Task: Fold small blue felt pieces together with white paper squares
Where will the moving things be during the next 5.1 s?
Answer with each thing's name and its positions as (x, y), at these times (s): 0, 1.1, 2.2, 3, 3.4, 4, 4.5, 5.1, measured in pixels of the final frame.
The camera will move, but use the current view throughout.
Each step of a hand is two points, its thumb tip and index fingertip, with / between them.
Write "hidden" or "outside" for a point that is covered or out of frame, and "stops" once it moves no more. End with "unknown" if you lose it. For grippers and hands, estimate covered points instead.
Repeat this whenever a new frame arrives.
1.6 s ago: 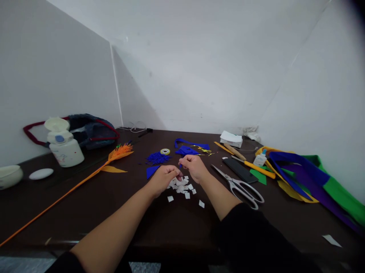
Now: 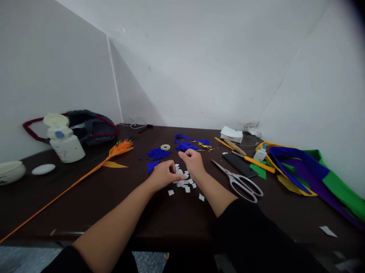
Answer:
small folded blue felt piece: hidden (179, 163) (178, 161) (177, 161) (177, 162) (177, 163) (165, 189) (166, 185)
left hand: (181, 173)/(175, 173) (178, 165)/(176, 170) (177, 165)/(175, 169) (177, 163)/(176, 165) (176, 162)/(174, 166) (177, 164)/(178, 165) (162, 154)/(162, 156) (160, 152)/(160, 153)
right hand: (181, 153)/(187, 159) (176, 155)/(183, 160) (179, 155)/(182, 160) (178, 154)/(178, 159) (182, 159)/(176, 156) (181, 162)/(179, 161) (169, 192)/(168, 187) (167, 190)/(164, 187)

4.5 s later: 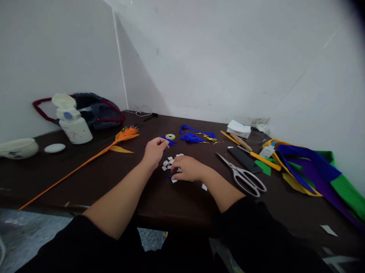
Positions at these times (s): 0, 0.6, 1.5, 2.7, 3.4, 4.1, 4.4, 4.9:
small folded blue felt piece: (170, 176) (171, 173) (181, 146) (185, 151) (180, 149) (177, 146) stops
left hand: (169, 142)/(168, 144) (167, 140)/(167, 142) (176, 146)/(177, 149) (176, 145)/(177, 148) (180, 149)/(179, 149) (176, 144)/(173, 146) stops
right hand: (174, 179)/(173, 175) (172, 178)/(169, 174) (183, 146)/(182, 143) (189, 148)/(186, 148) (179, 152)/(180, 154) (181, 151)/(179, 150) stops

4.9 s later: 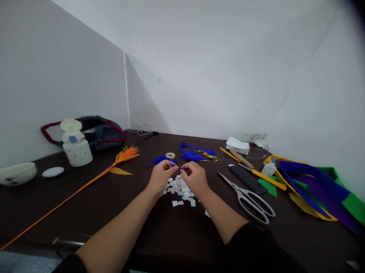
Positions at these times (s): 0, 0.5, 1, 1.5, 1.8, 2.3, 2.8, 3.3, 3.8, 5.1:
left hand: (178, 168)/(175, 167) (180, 169)/(177, 169) (179, 172)/(176, 170) (182, 178)/(180, 174) (180, 180)/(180, 177) (185, 177)/(183, 181) (185, 178)/(181, 183) (183, 179)/(176, 181) (184, 173)/(182, 179) (183, 176)/(181, 180)
right hand: (184, 171)/(182, 171) (184, 171)/(183, 172) (184, 174)/(182, 174) (181, 170)/(178, 165) (177, 173)/(177, 172) (185, 166)/(188, 169) (183, 165)/(189, 170) (184, 164)/(190, 170) (185, 163)/(187, 170) (196, 159)/(194, 164)

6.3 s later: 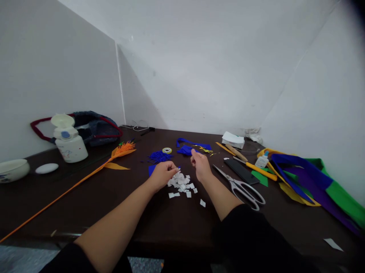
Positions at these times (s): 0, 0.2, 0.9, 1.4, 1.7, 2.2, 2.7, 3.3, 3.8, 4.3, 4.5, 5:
small folded blue felt piece: (178, 168) (166, 161) hidden hidden hidden hidden hidden hidden hidden hidden hidden hidden
blue felt triangle: hidden hidden (157, 166) (176, 159) (175, 168) (179, 166) (178, 165) (178, 166) (180, 163) (177, 161) (176, 161) (173, 158)
stack of blue felt triangles: (151, 169) (152, 168) (156, 167) (175, 160) (175, 170) (179, 168) (178, 166) (177, 167) (153, 172) hidden hidden hidden
left hand: (178, 170)/(175, 174) (168, 161)/(165, 165) (155, 170)/(152, 168) (176, 166)/(174, 161) (178, 166)/(176, 162) (176, 162)/(176, 165) (176, 161)/(174, 165) (176, 163)/(176, 164) (152, 167)/(150, 169) (176, 158)/(176, 163) (176, 160)/(173, 161) (172, 159)/(169, 160)
right hand: (192, 151)/(194, 162) (193, 152)/(193, 160) (187, 161)/(186, 162) (179, 162)/(180, 164) (182, 159)/(182, 162) (182, 160)/(184, 160) (183, 160)/(184, 160) (180, 164)/(180, 163) (186, 162)/(187, 161) (181, 165)/(177, 166) (182, 163)/(179, 160) (184, 163)/(181, 161)

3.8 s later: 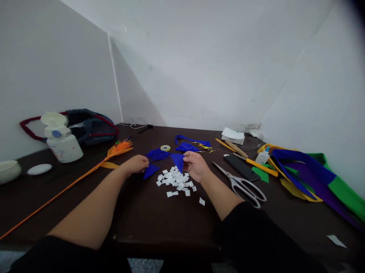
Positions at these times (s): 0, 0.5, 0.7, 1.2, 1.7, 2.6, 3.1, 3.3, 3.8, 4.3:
blue felt triangle: (179, 161) (174, 159) (174, 159) (171, 156) (169, 155) (168, 157) (173, 163) stops
small white paper square: hidden hidden hidden hidden (180, 166) (182, 161) (174, 161) (174, 161) (180, 159) (176, 160)
left hand: (150, 166)/(147, 168) (174, 156)/(174, 161) (173, 159)/(171, 159) (170, 157)/(167, 158) (167, 155)/(166, 157) (166, 157)/(165, 160) (173, 161)/(174, 164) (174, 161)/(174, 164) (171, 161)/(171, 164) (175, 161)/(174, 164)
right hand: (184, 160)/(185, 159) (180, 163)/(175, 164) (180, 161)/(177, 158) (183, 161)/(180, 159) (180, 164)/(180, 164) (182, 162)/(181, 162) (177, 161)/(175, 162) (177, 161)/(174, 161) (179, 156)/(177, 153) (179, 159)/(177, 155)

